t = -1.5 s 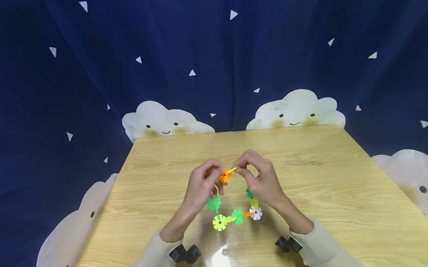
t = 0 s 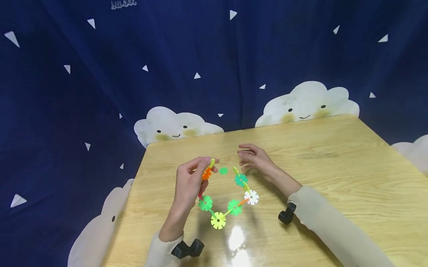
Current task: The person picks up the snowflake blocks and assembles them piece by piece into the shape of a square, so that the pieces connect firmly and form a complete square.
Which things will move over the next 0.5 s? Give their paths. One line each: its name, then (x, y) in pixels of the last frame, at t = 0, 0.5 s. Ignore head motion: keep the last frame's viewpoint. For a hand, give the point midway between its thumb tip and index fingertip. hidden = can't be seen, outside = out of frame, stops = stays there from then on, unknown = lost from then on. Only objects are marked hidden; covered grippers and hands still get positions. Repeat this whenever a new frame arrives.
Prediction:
right hand: (241, 150) (230, 160)

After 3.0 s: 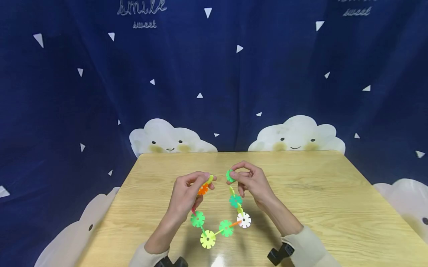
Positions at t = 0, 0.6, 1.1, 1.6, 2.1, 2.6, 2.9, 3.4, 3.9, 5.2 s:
multicolored snowflake block chain: (219, 216) (222, 220) (224, 221) (222, 221) (226, 210) (231, 200) (234, 202) (236, 205) (237, 208) (238, 201)
green snowflake block: (230, 176) (226, 175) (226, 180) (227, 186) (223, 173) (220, 167) (220, 169) (223, 176) (225, 180) (221, 182)
left hand: (214, 178) (219, 182) (224, 185) (228, 188) (222, 178) (220, 170) (221, 172) (225, 178) (228, 181) (222, 184)
right hand: (232, 172) (229, 171) (229, 176) (230, 181) (244, 170) (244, 179) (244, 180) (242, 184) (240, 187) (257, 196)

